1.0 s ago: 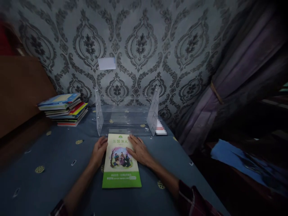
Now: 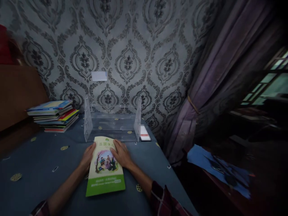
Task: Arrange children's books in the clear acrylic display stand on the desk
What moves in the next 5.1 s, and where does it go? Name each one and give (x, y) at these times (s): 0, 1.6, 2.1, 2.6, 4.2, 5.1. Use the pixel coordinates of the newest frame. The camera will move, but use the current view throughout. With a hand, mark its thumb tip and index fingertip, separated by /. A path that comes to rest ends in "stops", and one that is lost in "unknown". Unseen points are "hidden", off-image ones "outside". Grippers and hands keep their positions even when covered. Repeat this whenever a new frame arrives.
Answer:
cream and green illustrated book: (106, 163) (109, 157) (111, 157) (112, 153) (116, 152) (118, 144)
left hand: (99, 142)/(101, 142) (104, 143)/(103, 140) (99, 140)/(103, 143) (100, 136)/(106, 139) (111, 153)/(111, 148) (109, 146)/(111, 141)
right hand: (111, 149)/(111, 141) (116, 145)/(116, 142) (118, 141)/(116, 141) (121, 138)/(119, 138) (128, 149)/(123, 144) (130, 145)/(126, 143)

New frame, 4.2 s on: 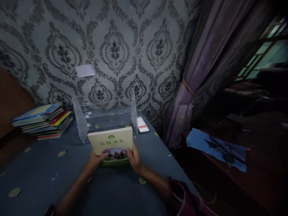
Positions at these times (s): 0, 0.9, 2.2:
cream and green illustrated book: (114, 151) (114, 144) (118, 122)
left hand: (109, 153)/(110, 147) (105, 147)/(107, 141) (108, 125)/(108, 121)
right hand: (126, 147)/(121, 142) (127, 143)/(123, 141) (126, 121)/(125, 121)

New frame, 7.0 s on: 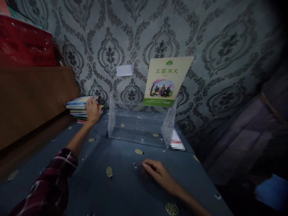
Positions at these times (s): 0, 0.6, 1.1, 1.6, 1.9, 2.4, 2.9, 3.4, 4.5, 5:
blue book with pale yellow panel: (81, 100) (83, 100) (79, 105) (76, 124) (80, 135) (83, 136) (85, 144) (95, 168) (129, 192) (129, 191)
left hand: (100, 106)/(98, 99) (90, 103)/(88, 102) (77, 114)/(77, 110) (80, 140)/(81, 133) (82, 146)/(82, 144) (78, 130)/(74, 130) (81, 136)/(80, 132) (95, 153)/(96, 144) (94, 142)/(93, 137) (118, 180)/(122, 169)
right hand: (141, 163)/(141, 172) (142, 164)/(140, 172) (141, 165)/(139, 171) (140, 166)/(138, 171) (139, 167)/(138, 170) (139, 167)/(138, 172) (138, 167)/(138, 171) (139, 168)/(138, 172) (150, 163)/(148, 157) (149, 168)/(145, 163)

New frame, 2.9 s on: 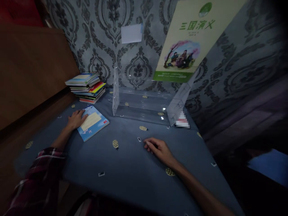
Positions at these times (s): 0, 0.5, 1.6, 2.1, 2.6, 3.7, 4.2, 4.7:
blue book with pale yellow panel: (90, 122) (103, 142) (134, 160) (134, 159) (141, 145) stops
left hand: (86, 114)/(84, 110) (101, 129)/(102, 122) (99, 120)/(98, 115) (125, 151)/(128, 142) (132, 136)/(134, 133) (133, 132)/(133, 126) (133, 131)/(133, 125) (138, 129)/(138, 123)
right hand: (145, 141)/(143, 144) (145, 142)/(143, 145) (155, 138)/(152, 133) (154, 142)/(150, 137) (156, 137)/(152, 132) (138, 130)/(136, 123) (151, 130)/(148, 124) (155, 126)/(150, 121)

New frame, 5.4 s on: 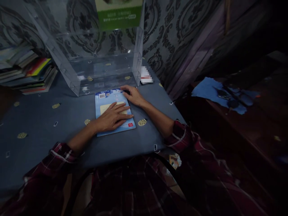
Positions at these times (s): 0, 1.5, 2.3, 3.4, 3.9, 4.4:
right hand: (123, 93)/(118, 89) (90, 139)/(82, 125) (113, 132)/(107, 119) (125, 135)/(120, 129) (135, 132)/(129, 128) (136, 132)/(130, 128)

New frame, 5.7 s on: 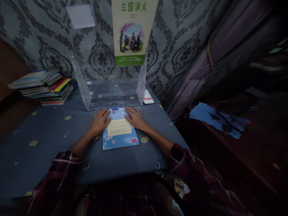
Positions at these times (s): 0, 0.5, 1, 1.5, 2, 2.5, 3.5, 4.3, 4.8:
blue book with pale yellow panel: (119, 127) (119, 127) (119, 127) (119, 127) (119, 127) (119, 126) (121, 132) (118, 135) (125, 129)
left hand: (110, 117)/(110, 111) (109, 117)/(110, 111) (107, 117)/(108, 112) (105, 122)/(107, 116) (98, 132)/(111, 127) (105, 135)/(120, 135) (105, 125)/(108, 117) (100, 125)/(105, 120) (107, 137)/(107, 122)
right hand: (126, 115)/(124, 109) (127, 134)/(126, 123) (129, 138)/(125, 128) (131, 143)/(126, 132) (131, 146)/(127, 132) (130, 146)/(126, 132) (137, 143)/(128, 133) (136, 144)/(127, 137) (143, 126)/(133, 123)

